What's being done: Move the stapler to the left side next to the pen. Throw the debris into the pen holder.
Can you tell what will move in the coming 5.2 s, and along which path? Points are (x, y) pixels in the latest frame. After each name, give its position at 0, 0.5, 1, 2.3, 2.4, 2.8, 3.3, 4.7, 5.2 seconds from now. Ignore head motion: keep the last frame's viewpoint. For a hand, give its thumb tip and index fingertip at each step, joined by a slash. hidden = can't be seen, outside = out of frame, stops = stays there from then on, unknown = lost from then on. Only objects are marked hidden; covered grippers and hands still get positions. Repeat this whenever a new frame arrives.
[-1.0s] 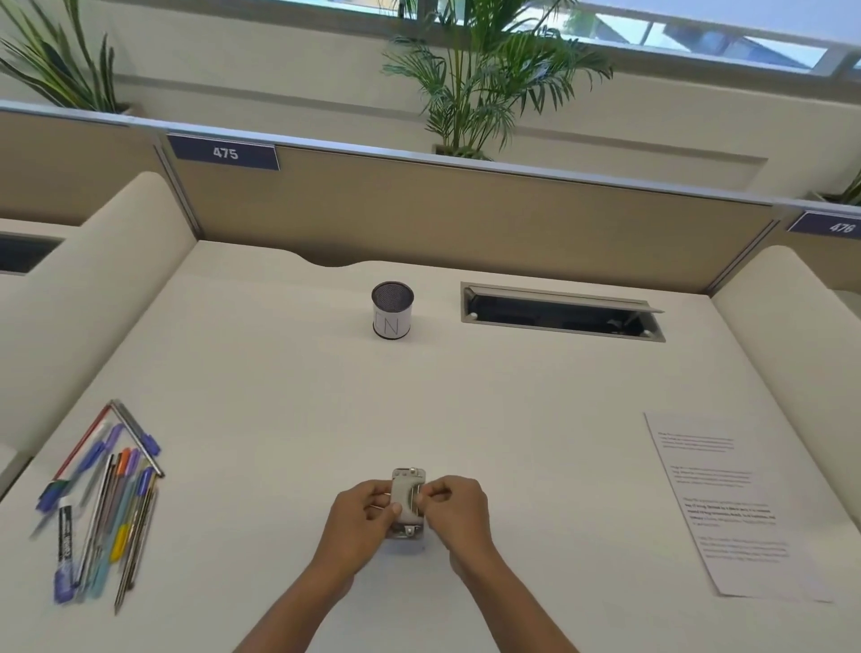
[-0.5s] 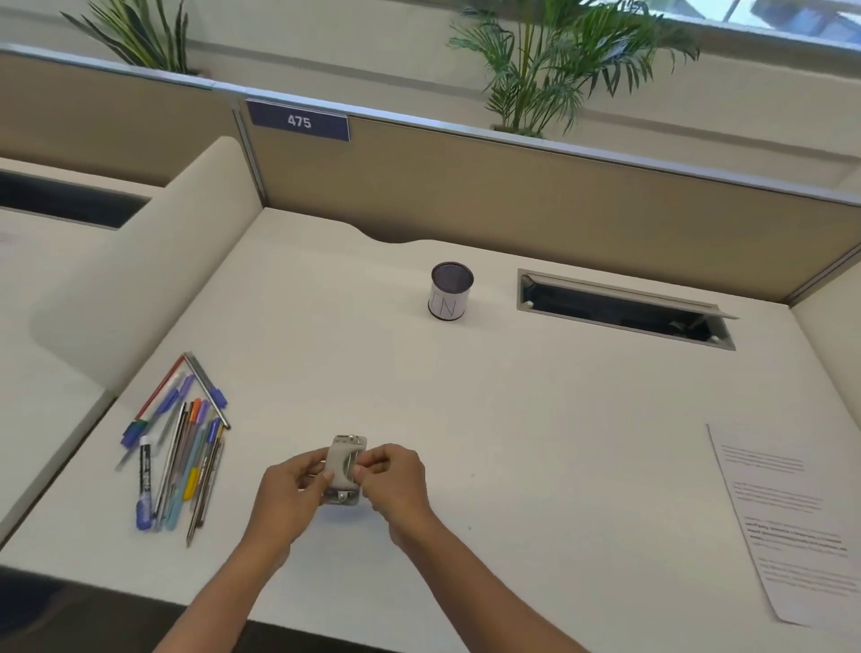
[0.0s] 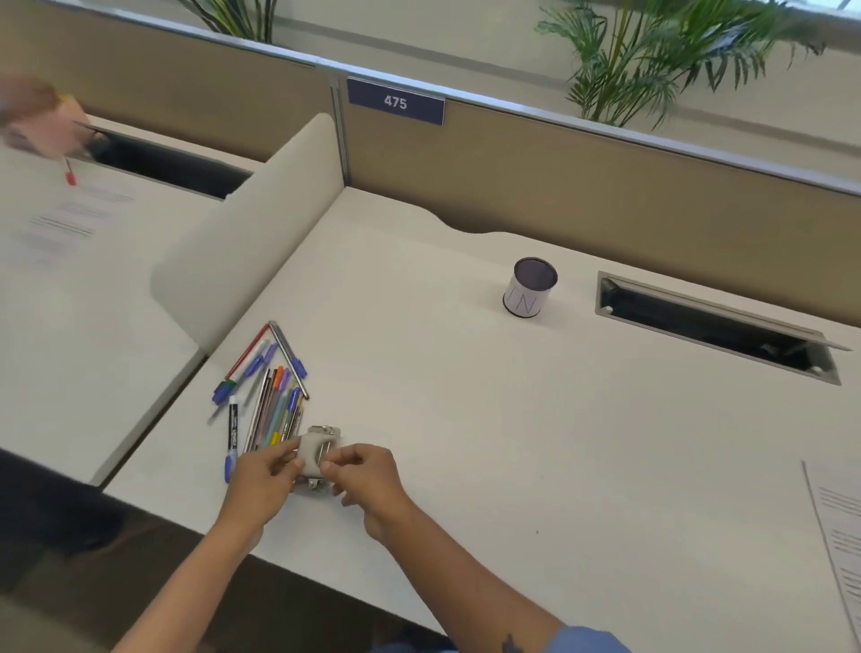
left hand: (299, 460)/(302, 434) (292, 463)/(294, 439) (393, 482)/(364, 423) (499, 508)/(490, 461) (499, 509)/(490, 462) (499, 508)/(491, 462) (502, 508)/(491, 462) (504, 507)/(490, 462) (510, 497)/(486, 466)
right hand: (325, 467)/(326, 462) (318, 468)/(320, 464) (410, 489)/(425, 447) (532, 534)/(545, 518) (535, 529)/(547, 516) (544, 490)/(548, 481) (549, 482)/(543, 481) (592, 442)/(573, 431) (570, 264)/(558, 259)

